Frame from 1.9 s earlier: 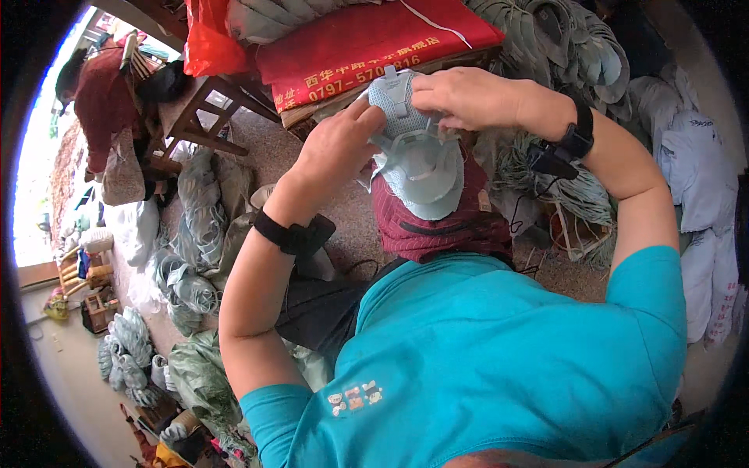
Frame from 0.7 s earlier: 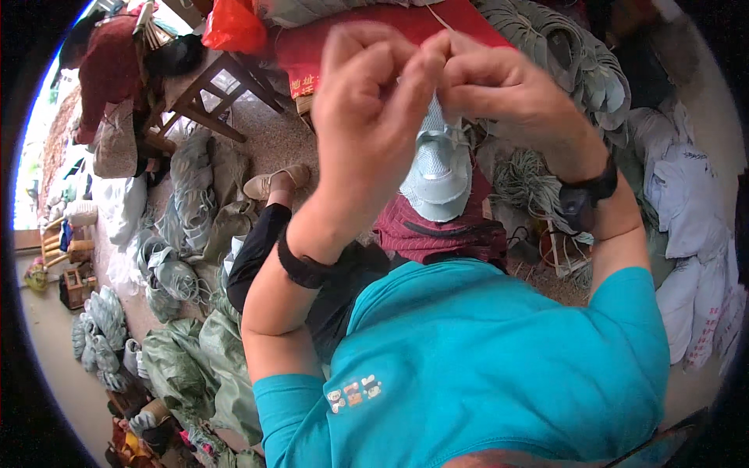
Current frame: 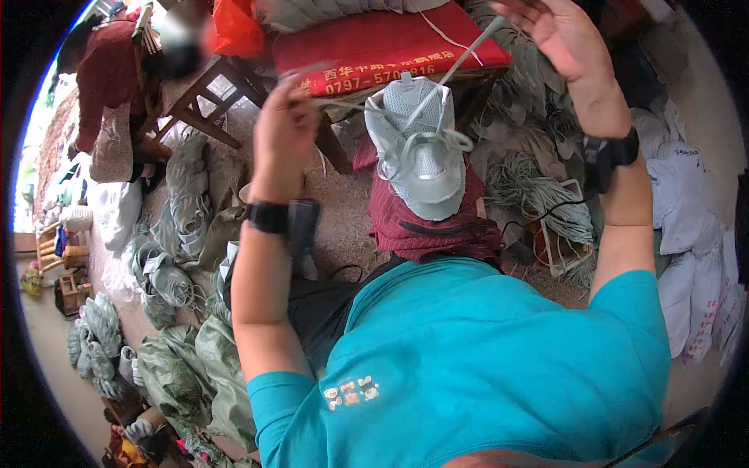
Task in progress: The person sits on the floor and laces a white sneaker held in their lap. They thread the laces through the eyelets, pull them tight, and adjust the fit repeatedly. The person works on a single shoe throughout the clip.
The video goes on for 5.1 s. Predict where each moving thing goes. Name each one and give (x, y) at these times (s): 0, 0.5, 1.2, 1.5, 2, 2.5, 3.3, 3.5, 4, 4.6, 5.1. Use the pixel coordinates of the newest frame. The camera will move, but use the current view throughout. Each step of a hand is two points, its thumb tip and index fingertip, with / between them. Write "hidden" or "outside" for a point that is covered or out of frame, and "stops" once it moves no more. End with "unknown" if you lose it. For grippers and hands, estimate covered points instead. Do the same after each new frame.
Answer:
left hand: (287, 81)/(297, 81) (176, 164)/(180, 159) (401, 148)/(393, 138) (408, 146)/(402, 134) (400, 147)/(382, 141) (297, 131)/(313, 136) (160, 179)/(168, 167) (160, 174)/(167, 164) (277, 136)/(286, 132) (391, 148)/(387, 144) (353, 134)/(357, 128)
right hand: outside (625, 79)/(618, 80) (438, 140)/(435, 133) (438, 140)/(436, 132) (453, 124)/(444, 117) (445, 137)/(439, 126) (556, 63)/(542, 55) (645, 87)/(638, 80) (461, 134)/(453, 123) (439, 144)/(434, 135) (459, 116)/(445, 107)

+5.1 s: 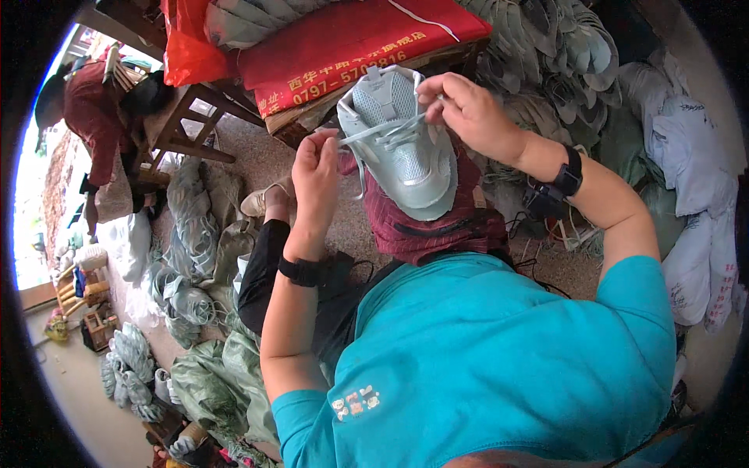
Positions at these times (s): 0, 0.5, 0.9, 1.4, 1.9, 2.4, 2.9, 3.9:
pale flat shoelace: (391, 128) (392, 127) (388, 124) (393, 131) (392, 132) (397, 131) (396, 139) (380, 148)
left hand: (332, 139)/(336, 132) (278, 146)/(275, 130) (324, 126)/(332, 121) (349, 132)/(354, 127) (352, 133)/(355, 129) (360, 139)/(370, 149) (368, 132)/(359, 122) (306, 110)/(331, 119)
right hand: (440, 103)/(423, 96) (432, 112)/(433, 115) (431, 112)/(431, 105) (431, 115)/(417, 98) (428, 119)/(419, 104) (422, 113)/(431, 104) (413, 108)/(419, 105) (390, 108)/(387, 95)

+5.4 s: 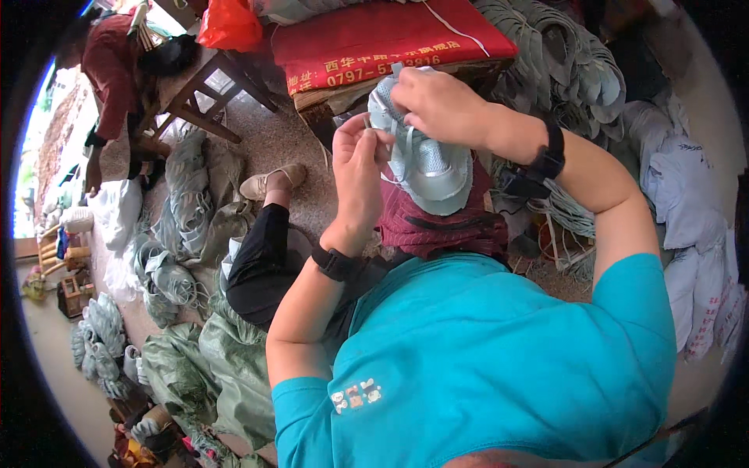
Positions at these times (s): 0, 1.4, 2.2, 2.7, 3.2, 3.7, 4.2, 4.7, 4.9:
pale flat shoelace: (405, 146) (402, 139) (429, 136) (429, 133) (428, 132) (424, 125) (425, 122) (426, 113) (422, 119)
left hand: (369, 130)/(373, 121) (365, 140)/(362, 134) (409, 113)/(407, 100) (409, 113)/(401, 93) (408, 111)/(397, 94) (399, 157)/(392, 153) (336, 146)/(342, 137) (393, 119)/(388, 105) (384, 111)/(376, 93)
right hand: (413, 111)/(404, 99) (414, 115)/(410, 108) (433, 105)/(430, 94) (443, 98)/(440, 85) (431, 103)/(438, 97) (470, 81)/(469, 69) (485, 76)/(492, 72) (605, 62)/(607, 58) (492, 95)/(483, 83)

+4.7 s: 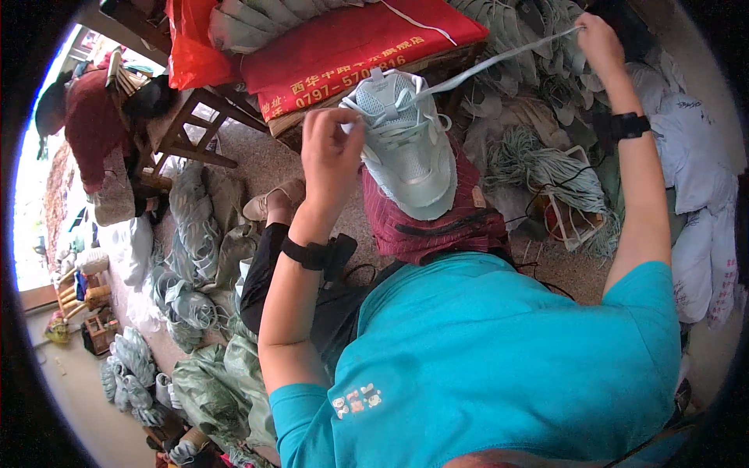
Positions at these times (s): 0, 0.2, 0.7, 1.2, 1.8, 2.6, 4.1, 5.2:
pale flat shoelace: (398, 117) (392, 126) (392, 130) (390, 125) (391, 124) (390, 132) (388, 124) (391, 131)
left hand: (363, 132)/(355, 119) (353, 125)/(341, 109) (322, 96)/(318, 95) (211, 152)/(208, 143) (351, 135)/(339, 130) (341, 131)/(332, 140) (175, 213)/(178, 207) (350, 137)/(353, 143)
right hand: (579, 25)/(581, 20) (460, 86)/(449, 75) (415, 125)/(422, 128) (413, 106)/(410, 95) (416, 115)/(415, 102) (427, 121)/(419, 115) (545, 51)/(536, 44) (422, 105)/(426, 112)

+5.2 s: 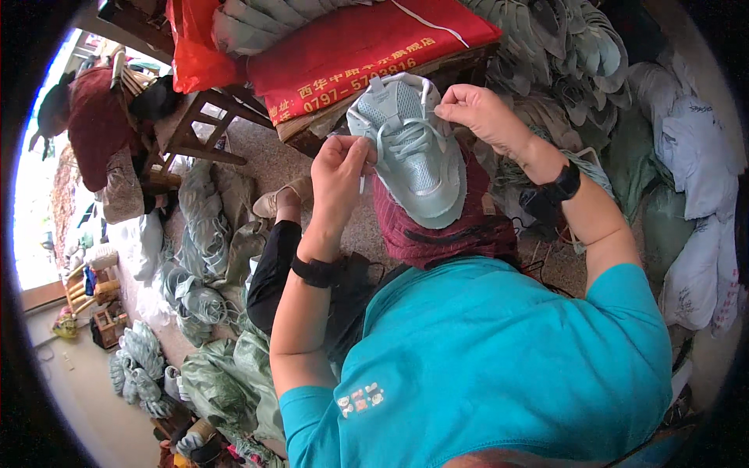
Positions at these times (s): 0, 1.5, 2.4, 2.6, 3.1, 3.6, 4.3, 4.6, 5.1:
left hand: (364, 140)/(366, 146) (376, 135)/(361, 135) (370, 72)/(388, 85) (305, 100)/(313, 115) (337, 139)/(345, 143) (358, 139)/(363, 152) (365, 136)/(361, 123) (377, 118)/(365, 118) (363, 140)/(358, 125)
right hand: (437, 109)/(441, 116) (418, 100)/(427, 108) (384, 50)/(368, 62) (427, 60)/(412, 55) (452, 82)/(447, 84) (442, 103)/(430, 82) (441, 108)/(432, 101) (436, 111)/(439, 105) (409, 75)/(417, 71)

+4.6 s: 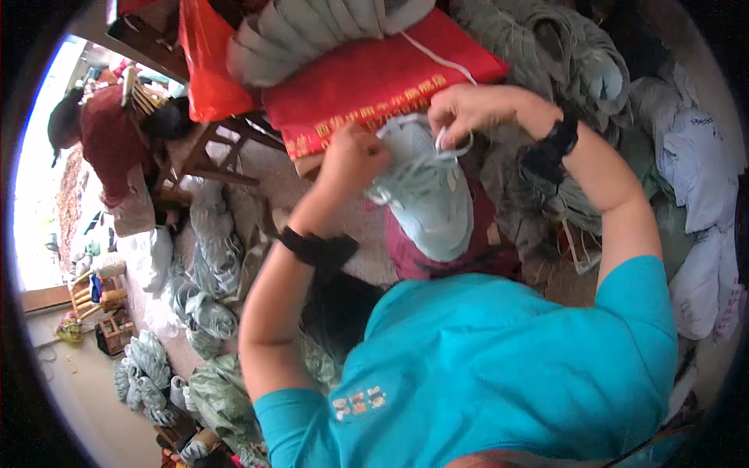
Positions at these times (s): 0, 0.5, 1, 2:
pale mesh sneaker upper: (426, 187) (424, 186) (420, 193) (452, 186)
pale flat shoelace: (419, 170) (418, 167) (406, 181) (450, 206)
left hand: (389, 156)/(378, 155) (377, 178)/(372, 165) (310, 208)/(368, 189) (376, 342)/(397, 232)
right hand: (445, 149)/(448, 142) (419, 112)/(427, 107) (410, 163)/(407, 143) (489, 105)/(452, 126)

